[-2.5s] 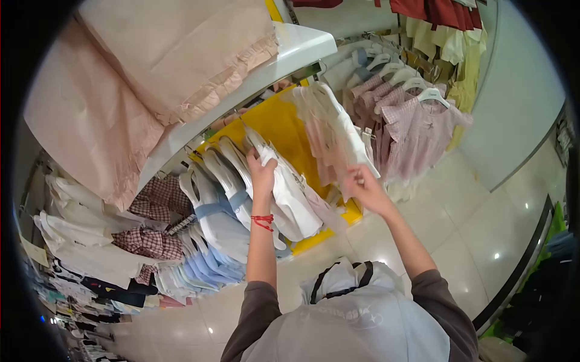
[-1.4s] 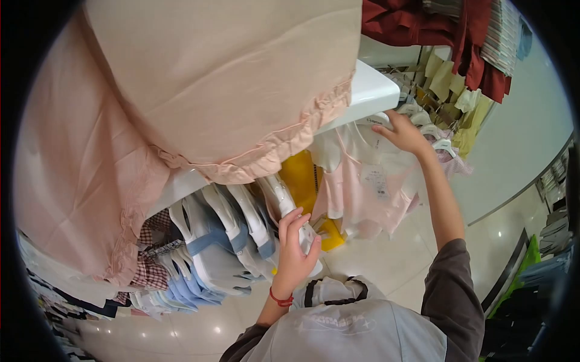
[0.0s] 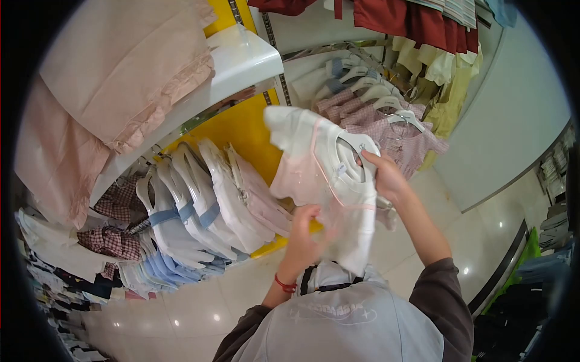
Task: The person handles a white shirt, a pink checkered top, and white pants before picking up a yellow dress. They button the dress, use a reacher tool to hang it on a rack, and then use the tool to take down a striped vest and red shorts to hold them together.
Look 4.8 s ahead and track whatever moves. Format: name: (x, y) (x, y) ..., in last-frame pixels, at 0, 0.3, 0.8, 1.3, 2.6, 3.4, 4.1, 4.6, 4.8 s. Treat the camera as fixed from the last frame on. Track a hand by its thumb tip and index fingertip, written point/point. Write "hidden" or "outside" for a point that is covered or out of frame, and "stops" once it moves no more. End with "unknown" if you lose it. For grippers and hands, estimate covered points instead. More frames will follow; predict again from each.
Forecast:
white shirt with pink camisole front on hanger: (324, 176) (324, 166) (322, 181) (339, 176) (262, 182) (257, 172) (256, 152) stops
pink checkered top on hanger: (406, 145) (406, 145) (406, 145) (406, 145) (406, 145) (406, 145) (406, 145) (391, 149) (391, 156)
left hand: (331, 230)/(318, 207) (310, 225)/(298, 214) (282, 245)/(278, 247) (312, 200)/(320, 197) (276, 218)/(292, 208) (292, 237)/(294, 229) (356, 166)/(345, 144) (369, 163)/(363, 161) (373, 164)/(368, 163)
right hand: (364, 152)/(363, 147) (337, 147)/(350, 120) (340, 133)/(350, 109) (386, 111)/(377, 117) (242, 126)/(253, 103) (259, 153)/(270, 138) (420, 155)/(429, 156) (404, 164)/(403, 157) (404, 186)/(399, 181)

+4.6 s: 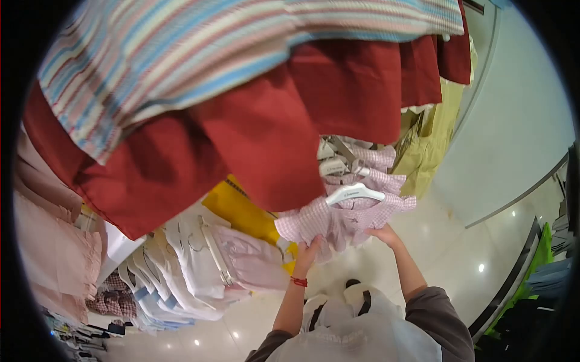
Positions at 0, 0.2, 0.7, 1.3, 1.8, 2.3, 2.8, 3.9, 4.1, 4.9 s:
pink checkered top on hanger: (346, 220) (345, 228) (353, 235) (352, 247) (346, 249) (353, 250) (360, 245) (367, 245) (363, 243) (349, 235)
left hand: (318, 239)/(315, 233) (321, 243)/(320, 237) (330, 275)/(328, 270) (294, 284)/(296, 281) (277, 287)/(278, 288) (274, 280)/(275, 277) (361, 297)/(360, 293) (363, 293)/(366, 290) (355, 290)/(357, 291) (308, 291)/(302, 287)
right hand: (366, 231)/(370, 216) (367, 255)/(367, 243) (383, 264)/(384, 260) (415, 252)/(414, 251) (418, 272)/(416, 273) (427, 259)/(424, 256) (363, 311)/(358, 291) (366, 304)/(370, 292) (366, 302)/(369, 297) (403, 269)/(405, 268)

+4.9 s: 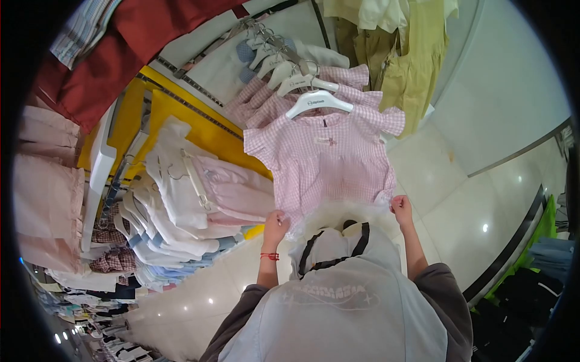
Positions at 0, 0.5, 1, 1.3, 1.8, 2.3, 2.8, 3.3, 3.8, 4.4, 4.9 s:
pink checkered top on hanger: (328, 158) (325, 139) (339, 134) (336, 140) (366, 143) (394, 175) (410, 174) (340, 115) (311, 111) (283, 114) (283, 114)
pink checkered top on hanger: (274, 109) (274, 109) (274, 109) (274, 109) (301, 117) (316, 110) (291, 168) (275, 215) (284, 210) (275, 182) (272, 130)
left hand: (287, 220)/(282, 215) (283, 132)/(270, 112) (302, 149)/(293, 147) (291, 145)/(282, 138) (282, 109)/(270, 102) (288, 102)/(275, 99) (240, 175)/(232, 171) (210, 220)/(201, 212) (220, 227)/(211, 216) (237, 186)/(230, 176) (260, 176)/(242, 147)
right hand: (392, 201)/(394, 199) (376, 181)/(377, 178) (326, 95)/(334, 78) (310, 87)/(319, 88) (376, 91)/(380, 92) (413, 141)/(413, 141) (441, 121)/(444, 124) (313, 52)/(325, 51) (293, 63)/(295, 59) (277, 167)/(275, 144) (276, 90)/(293, 72)

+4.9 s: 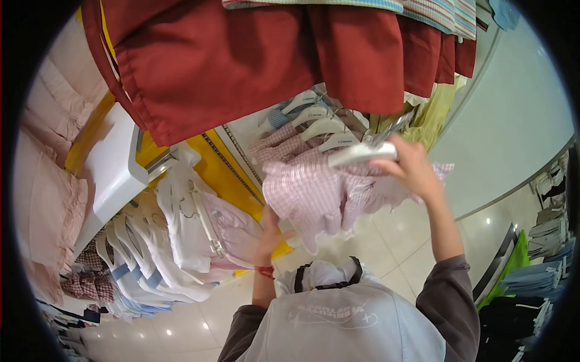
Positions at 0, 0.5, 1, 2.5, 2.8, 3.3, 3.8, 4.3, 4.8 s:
pink checkered top on hanger: (340, 192) (366, 185) (376, 201) (353, 187) stops
white pants: hidden hidden (309, 243) (304, 243) (314, 249) (328, 256) (329, 251) (340, 252) (345, 241)
left hand: (297, 229)/(276, 197) (313, 228)/(310, 220) (298, 259)/(300, 256) (284, 240)/(296, 237) (293, 238)/(310, 236) (332, 248)/(343, 250) (331, 218)/(347, 222) (351, 220)/(362, 222) (310, 228)/(319, 228)
right hand: (372, 163)/(383, 148) (404, 157)/(416, 144) (398, 174)/(406, 163) (336, 250)/(333, 254) (315, 245)/(307, 246) (317, 254)/(310, 255) (315, 249)/(308, 250) (323, 251)/(316, 251) (399, 225)/(394, 222)

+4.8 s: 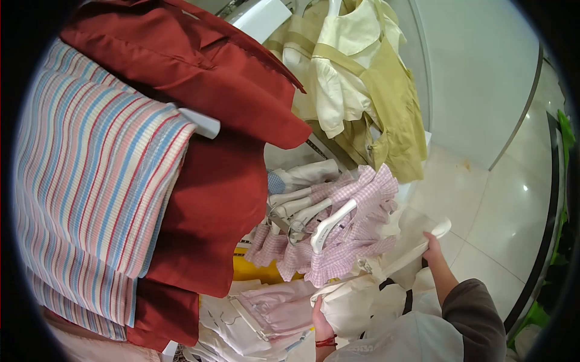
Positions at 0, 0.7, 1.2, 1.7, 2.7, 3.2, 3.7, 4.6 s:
white pants: (367, 285) (373, 285) (389, 289) (406, 273) (373, 302) (372, 300) (371, 298) (378, 292)
left hand: (319, 298)/(330, 291) (326, 311)/(327, 311) (384, 297)/(395, 287) (380, 324)/(388, 311) (371, 358)/(376, 349) (372, 354)/(372, 350) (373, 352)/(370, 348) outside/(344, 360)
right hand: (425, 231)/(421, 229) (461, 191)/(459, 189) (405, 270)/(403, 282) (445, 216)/(441, 213) (447, 257)/(441, 267) (429, 288)/(428, 282) (431, 279)/(430, 276) (462, 240)/(456, 238)

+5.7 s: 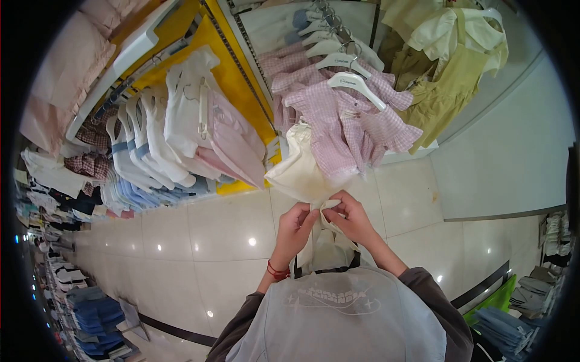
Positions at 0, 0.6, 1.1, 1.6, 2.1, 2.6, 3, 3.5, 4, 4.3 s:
white pants: (306, 176) (299, 171) (296, 173) (298, 182) (291, 177) (301, 178) (298, 177) (301, 183) (308, 194) (310, 190)
left hand: (316, 213)/(317, 211) (309, 204)/(308, 194) (313, 212)/(314, 201) (304, 214)/(300, 205) (320, 221)/(320, 208) (313, 217)/(318, 207) (310, 217)/(308, 204) (295, 213)/(298, 203) (294, 213)/(299, 209) (297, 216)/(298, 218)
right hand: (326, 214)/(327, 201) (317, 212)/(330, 189) (321, 207)/(328, 206) (332, 204)/(323, 192) (328, 206)/(321, 191) (320, 216)/(319, 211) (317, 214)/(319, 213) (329, 203)/(332, 204) (333, 214)/(334, 214) (342, 203)/(339, 211)

